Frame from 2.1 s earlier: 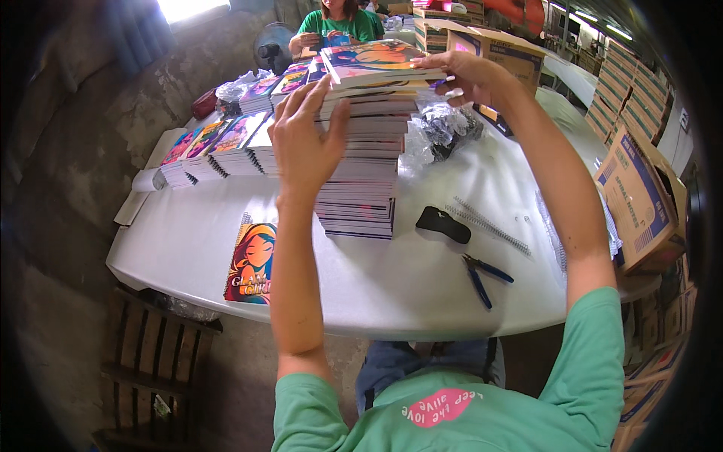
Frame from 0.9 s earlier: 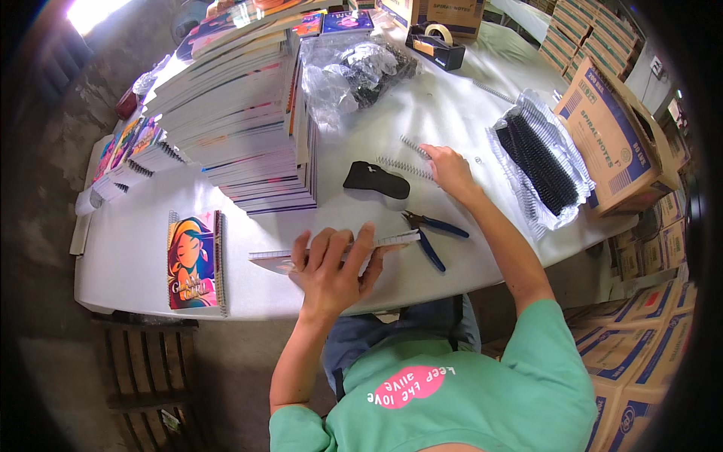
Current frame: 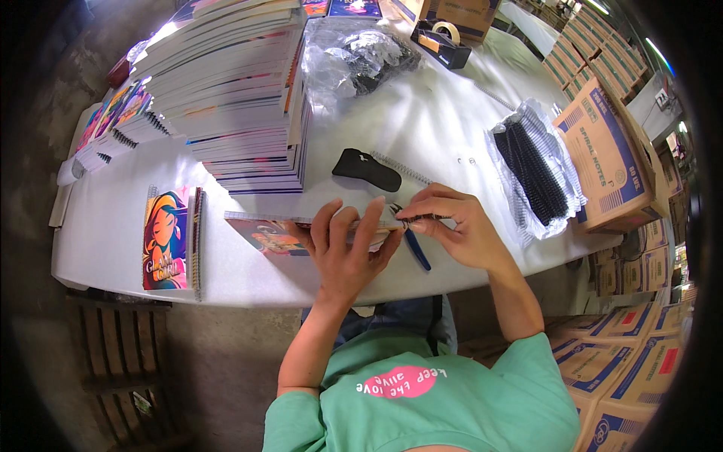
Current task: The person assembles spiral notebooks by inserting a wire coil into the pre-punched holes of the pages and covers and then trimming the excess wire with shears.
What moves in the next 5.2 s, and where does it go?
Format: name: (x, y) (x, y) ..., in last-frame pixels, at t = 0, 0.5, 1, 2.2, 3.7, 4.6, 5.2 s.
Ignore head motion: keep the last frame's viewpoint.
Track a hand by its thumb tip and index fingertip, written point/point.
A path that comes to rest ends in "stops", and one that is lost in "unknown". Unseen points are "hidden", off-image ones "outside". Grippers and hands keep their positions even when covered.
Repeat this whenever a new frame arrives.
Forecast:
Glam Girl notebook: (311, 235) (309, 228) (311, 226) (307, 240) (327, 240) (305, 237) (343, 240)
black wire coil: (435, 220) (430, 228) (432, 235) (414, 241) (438, 230) (367, 244) (359, 236)
black rubber pad: (366, 171) (366, 171) (366, 171) (364, 163) (377, 202) (338, 236) (348, 220)
left hand: (397, 225)/(380, 204) (404, 232)/(378, 228) (400, 235)/(379, 232) (373, 250)/(350, 231) (333, 239)/(283, 207) (324, 235)/(281, 218) (340, 231)/(273, 203)
right hand: (414, 225)/(403, 213) (421, 207)/(407, 210) (420, 221)/(405, 221) (383, 182)/(375, 162) (370, 226)/(352, 211) (352, 216)/(330, 208) (354, 220)/(327, 208)

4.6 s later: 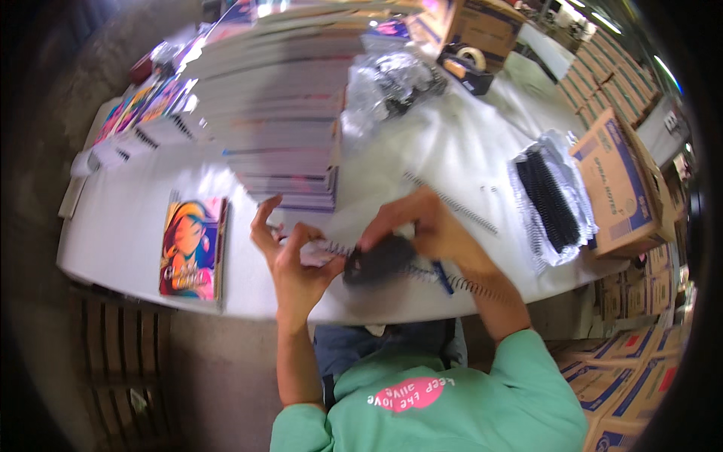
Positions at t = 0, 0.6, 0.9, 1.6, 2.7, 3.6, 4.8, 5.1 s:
Glam Girl notebook: (339, 258) (378, 263) (387, 266) (383, 266) (361, 237) (300, 274) (194, 246) (190, 251)
black wire coil: (412, 271) (413, 262) (407, 256) (395, 254) (376, 236) (276, 245) (160, 240) (158, 246)
black rubber pad: (380, 261) (403, 246) (349, 226) (406, 185) stops
blue-handled wire cutters: (441, 275) (441, 275) (441, 275) (441, 275) (395, 308) (437, 265) stops
left hand: (357, 257)/(317, 238) (375, 254)/(309, 223) (372, 256)/(307, 220) (322, 240)/(311, 235) (347, 273)/(336, 265) (210, 321)/(189, 307) (175, 275)/(164, 268) (170, 283)/(163, 277)
right hand: (388, 241)/(368, 232) (392, 245)/(369, 233) (375, 227)/(355, 219) (424, 209)/(425, 176) (383, 326)/(371, 294) (403, 260)/(402, 217) (224, 234)/(242, 180) (235, 207)/(211, 150)

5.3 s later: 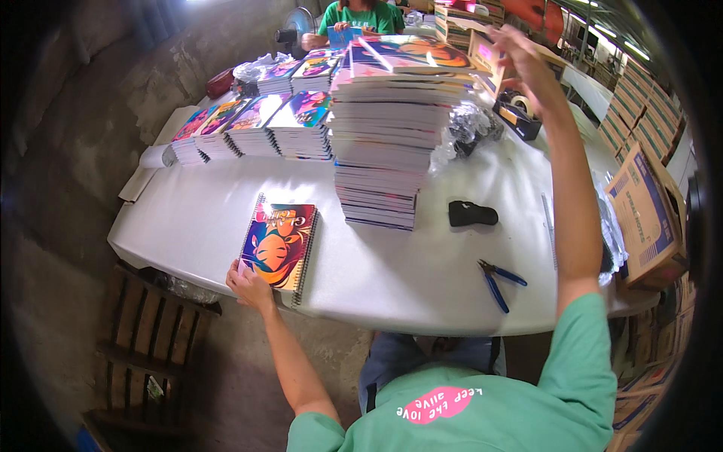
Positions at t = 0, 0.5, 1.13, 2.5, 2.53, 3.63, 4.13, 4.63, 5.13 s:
Glam Girl notebook: (412, 54) (496, 60) (401, 278) (406, 266) (406, 266) (410, 263) (413, 269) (409, 263) (409, 265)
black wire coil: (549, 226) (549, 226) (527, 235) (501, 275) (501, 275) (508, 279) (494, 266) (512, 266) (494, 286)
black rubber pad: (472, 214) (472, 214) (472, 214) (472, 214) (472, 214) (472, 214) (472, 214) (472, 214) (511, 269)
left hand: (242, 268)/(238, 263) (230, 271)/(221, 274) (456, 271)/(446, 264) (480, 267)/(464, 243) (480, 268)/(464, 245) (481, 270)/(463, 267) (466, 266)/(449, 250) (470, 272)/(451, 262) (472, 276)/(447, 266)
right hand: (489, 33)/(494, 29) (528, 36)/(530, 12) (511, 226)/(507, 209) (488, 250)/(474, 257) (488, 251)/(475, 258) (498, 269)/(487, 264) (483, 266)/(483, 251) (487, 239)/(475, 233) (508, 250)/(496, 253)

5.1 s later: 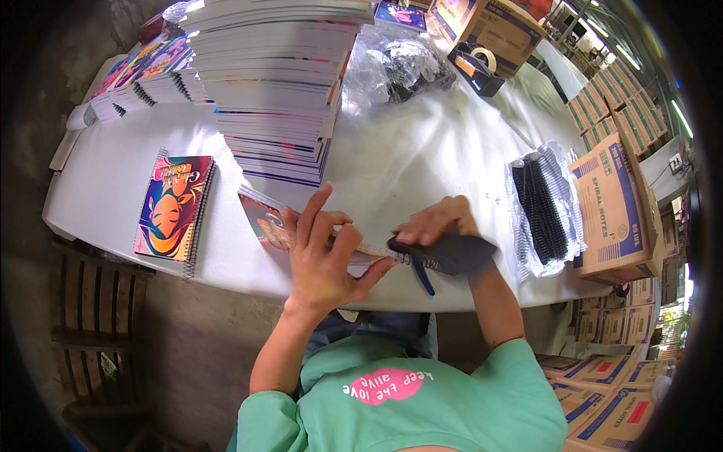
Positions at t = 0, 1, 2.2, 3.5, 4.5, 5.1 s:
Glam Girl notebook: (311, 233) (326, 239) (337, 243) (352, 230) (358, 190) (334, 186)
black wire coil: (424, 261) (430, 249) (399, 253) (353, 200) (371, 187) (342, 175)
black rubber pad: (444, 253) (385, 205) (364, 237) (427, 174) stops
blue-handled wire cutters: (421, 272) (421, 272) (421, 272) (421, 272) (399, 279) (378, 277)
left hand: (392, 254)/(357, 239) (372, 253)/(326, 210) (338, 231)/(291, 205) (293, 203)/(289, 202) (340, 245)/(336, 221) (308, 231)/(295, 218)
right hand: (443, 228)/(426, 228) (395, 214)/(377, 201) (369, 211)/(350, 192) (433, 227)/(447, 191) (387, 295)/(386, 253) (379, 296)/(374, 252)

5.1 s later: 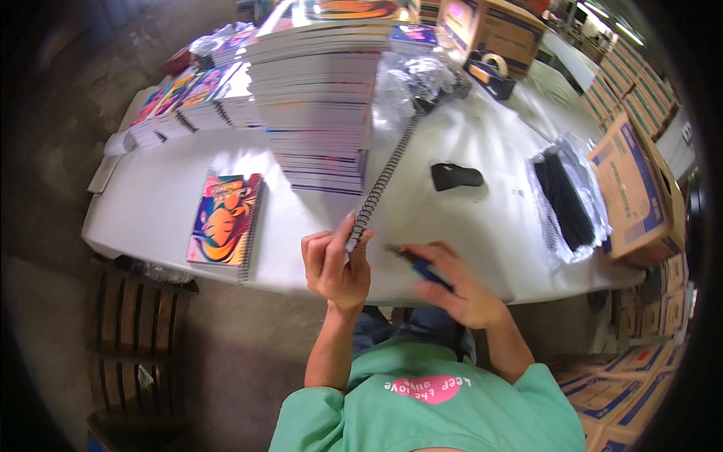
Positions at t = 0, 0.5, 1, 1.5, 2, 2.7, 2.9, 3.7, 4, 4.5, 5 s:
Glam Girl notebook: (376, 192) (334, 245) (234, 221) (234, 222) (224, 224) (219, 219) stops
Glam Girl notebook: hidden hidden hidden (341, 14) (341, 14) outside outside (384, 243) (384, 237) (384, 231) (382, 227)
black wire coil: (383, 181) (319, 204) (205, 211) (207, 210) (197, 206) stops
black wire coil: hidden hidden hidden hidden hidden hidden hidden hidden (558, 151) (485, 231) (486, 239)
black wire coil: hidden hidden hidden hidden hidden hidden hidden hidden hidden (461, 216) (480, 228)
black wire coil: hidden hidden hidden hidden hidden hidden hidden hidden (540, 174) (505, 180) (505, 180)
blue-handled wire cutters: (420, 266) (467, 246) stops
left hand: (358, 229)/(346, 216) (222, 285)/(195, 270) (189, 256)/(179, 247) (189, 257)/(187, 248) (180, 249)/(170, 248) (313, 61)/(292, 29) (323, 70)/(262, 18) (431, 253)/(418, 231) (451, 244)/(424, 228) (451, 242)/(439, 223) (456, 245)/(439, 233)
right hand: (422, 283)/(415, 246) (397, 222)/(398, 182) (243, 183)/(245, 167) (246, 189)/(250, 170) (212, 203)/(193, 164) (429, 1)/(434, 3) (498, 3)/outside (548, 177)/(556, 168) (566, 147)/(562, 133) (470, 232)/(463, 220) (470, 238)/(460, 230)

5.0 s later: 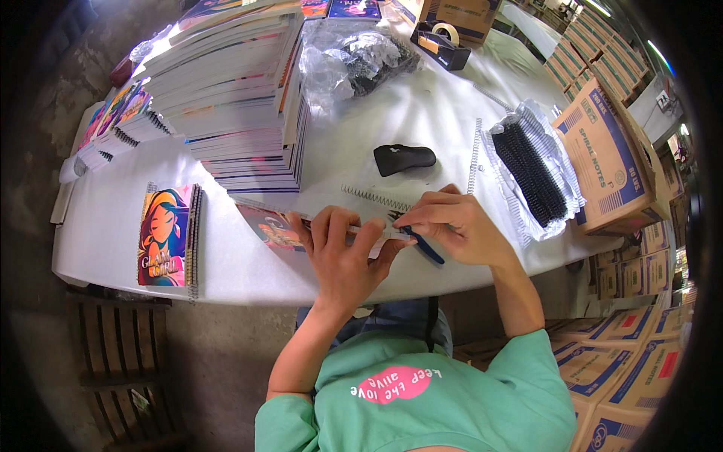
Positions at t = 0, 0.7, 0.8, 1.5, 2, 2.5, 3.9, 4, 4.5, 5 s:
Glam Girl notebook: (313, 229) (316, 233) (317, 234) (316, 226) (309, 230) (308, 228) (330, 234) (324, 236) (348, 236) (343, 238)
black wire coil: (435, 229) (440, 211) (437, 211) (431, 217) (427, 229) (430, 233) (388, 222) (385, 235) (374, 221) (353, 221)
black rubber pad: (403, 159) (403, 159) (403, 159) (397, 157) (452, 209) (425, 226) (353, 175) (374, 223) (323, 202) (294, 179)
left hand: (402, 237)/(379, 228) (380, 225)/(354, 210) (379, 225)/(353, 212) (379, 225)/(351, 213) (385, 232)/(347, 228) (382, 236)/(344, 231) (347, 233)/(287, 215) (346, 232)/(285, 211) (329, 230)/(274, 206) (326, 232)/(257, 204)
right hand: (416, 230)/(402, 222) (416, 213)/(412, 194) (412, 217)/(407, 200) (411, 163)/(401, 151) (423, 205)/(410, 201) (425, 209)/(418, 213) (356, 190)/(337, 183) (357, 200)/(335, 191) (346, 199)/(319, 192) (314, 193)/(284, 184)

